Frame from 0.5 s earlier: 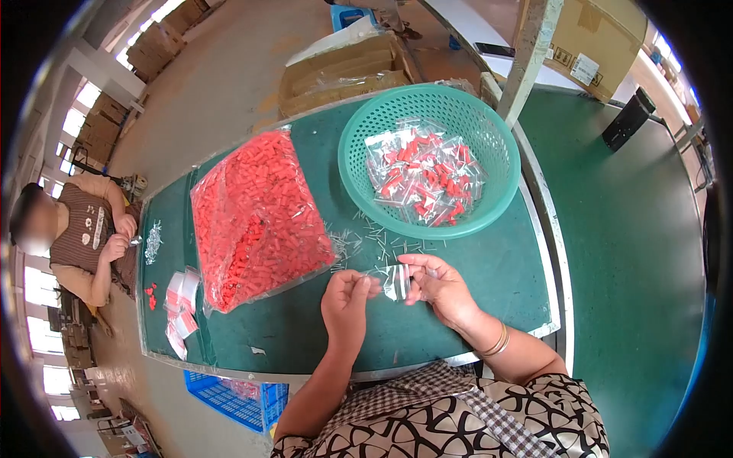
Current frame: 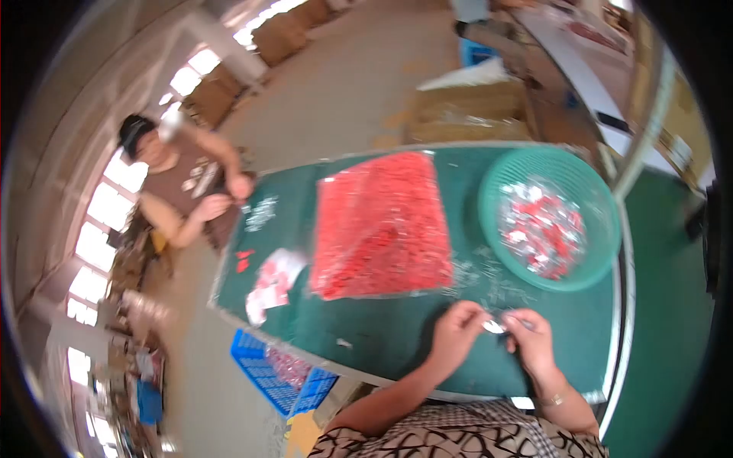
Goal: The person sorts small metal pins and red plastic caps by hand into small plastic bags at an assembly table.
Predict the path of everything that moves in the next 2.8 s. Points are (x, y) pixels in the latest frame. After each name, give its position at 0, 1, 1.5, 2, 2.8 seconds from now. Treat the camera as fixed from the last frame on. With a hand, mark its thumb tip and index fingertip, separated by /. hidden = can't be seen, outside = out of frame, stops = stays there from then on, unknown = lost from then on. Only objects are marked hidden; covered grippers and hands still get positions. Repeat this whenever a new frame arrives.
right hand: (507, 319)/(503, 318) (497, 328)/(494, 329) (503, 323)/(498, 330) (498, 329)/(500, 328) (499, 332)/(507, 334)

